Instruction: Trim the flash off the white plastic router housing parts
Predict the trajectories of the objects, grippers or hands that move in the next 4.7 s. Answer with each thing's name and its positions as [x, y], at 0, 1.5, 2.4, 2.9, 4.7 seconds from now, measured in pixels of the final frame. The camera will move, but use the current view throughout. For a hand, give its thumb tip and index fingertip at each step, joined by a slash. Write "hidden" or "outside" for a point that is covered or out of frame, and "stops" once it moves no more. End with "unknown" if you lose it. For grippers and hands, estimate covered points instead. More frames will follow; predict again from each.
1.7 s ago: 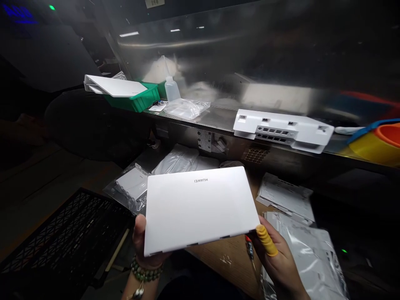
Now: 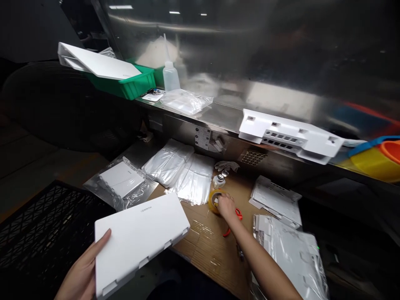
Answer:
white plastic router housing: [141, 240] [164, 236] [173, 248] [174, 246] [180, 241]
small white sponge piece: [216, 200] [152, 225] [154, 243] [156, 239] [251, 175]
left hand: [117, 239]/[126, 225] [132, 205]/[158, 190] [140, 216]/[166, 199] [143, 216]/[167, 198] [121, 209]/[159, 198]
right hand: [214, 200]/[216, 198] [160, 236]/[156, 223] [165, 242]/[163, 240] [166, 241]/[165, 239] [251, 180]/[255, 171]

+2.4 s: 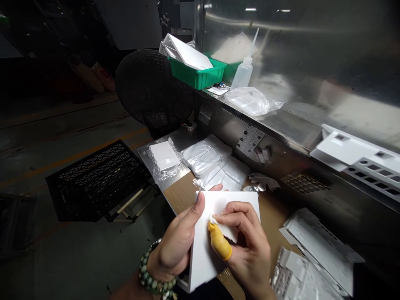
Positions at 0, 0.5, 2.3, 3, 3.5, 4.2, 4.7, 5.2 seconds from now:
white plastic router housing: [219, 233] [221, 232] [223, 231] [204, 220] [195, 214] [200, 214] [195, 226] [192, 228]
small white sponge piece: [213, 220] [215, 218] [316, 202] [247, 211] stops
long white sponge block: hidden hidden hidden hidden hidden [251, 180] [205, 211] [204, 213]
left hand: [201, 192]/[212, 186] [203, 193]/[215, 186] [182, 179]/[208, 183] unknown
right hand: [214, 224]/[217, 222] [215, 224]/[218, 222] [312, 207]/[319, 200] [245, 210]/[246, 212] unknown

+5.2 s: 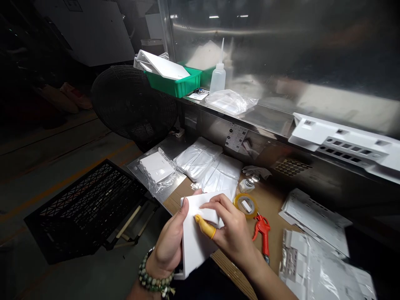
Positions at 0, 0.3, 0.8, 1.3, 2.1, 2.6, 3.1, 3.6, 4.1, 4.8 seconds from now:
white plastic router housing: [199, 233] [202, 230] [207, 225] [208, 226] [218, 223] [214, 223] [186, 217] [185, 202] [198, 202] [207, 208]
long white sponge block: [208, 216] [208, 219] [210, 217] [208, 214] [204, 219] [200, 223] [266, 148] [255, 148] [255, 150] [258, 148]
left hand: [187, 197]/[199, 191] [188, 197]/[201, 192] [191, 193]/[205, 188] [192, 191]/[205, 188] [171, 182]/[205, 189] [187, 190]/[212, 197] [178, 202]/[179, 205] [163, 204]/[169, 200] [170, 214]/[177, 206] [164, 197]/[179, 197]

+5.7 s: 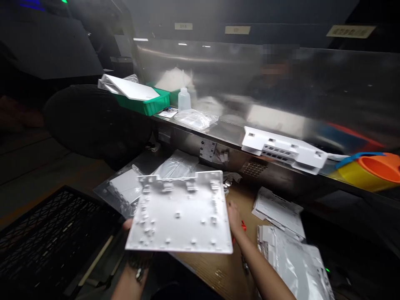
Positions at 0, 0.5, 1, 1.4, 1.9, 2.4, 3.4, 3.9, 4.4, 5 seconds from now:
white plastic router housing: [180, 213] [204, 198] [203, 199] [196, 201] [196, 207] [187, 213] [184, 232] [193, 220] [203, 201] [204, 201]
small white sponge piece: [208, 217] [187, 228] [183, 233] [256, 217] [239, 226] [235, 218] [195, 204] [219, 190] [252, 186] [252, 186]
left hand: [149, 208]/[175, 211] [191, 193]/[203, 183] [182, 191]/[190, 179] [165, 192]/[182, 179] [162, 198]/[179, 190] [155, 203]/[170, 197] [181, 221]/[180, 202] [176, 208]/[176, 200] [175, 196]/[185, 193] [175, 196]/[187, 193]

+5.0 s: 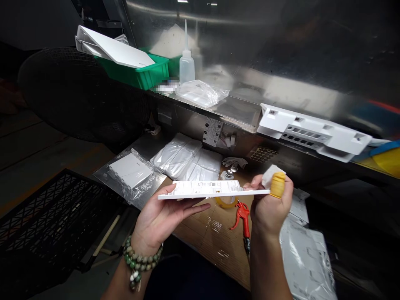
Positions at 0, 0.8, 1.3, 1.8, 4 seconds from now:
white plastic router housing: [211, 191] [198, 187] [175, 180] [190, 224] [217, 205]
small white sponge piece: [272, 175] [213, 194] [247, 186] [230, 192] hidden
left hand: [178, 185]/[191, 180] [183, 200]/[180, 184] [170, 200]/[156, 177] [168, 221]/[176, 209] [216, 178]/[220, 173]
right hand: [277, 174]/[274, 175] [216, 204]/[213, 196] [246, 185]/[245, 185] [224, 213]/[218, 216] [217, 232]/[219, 220]

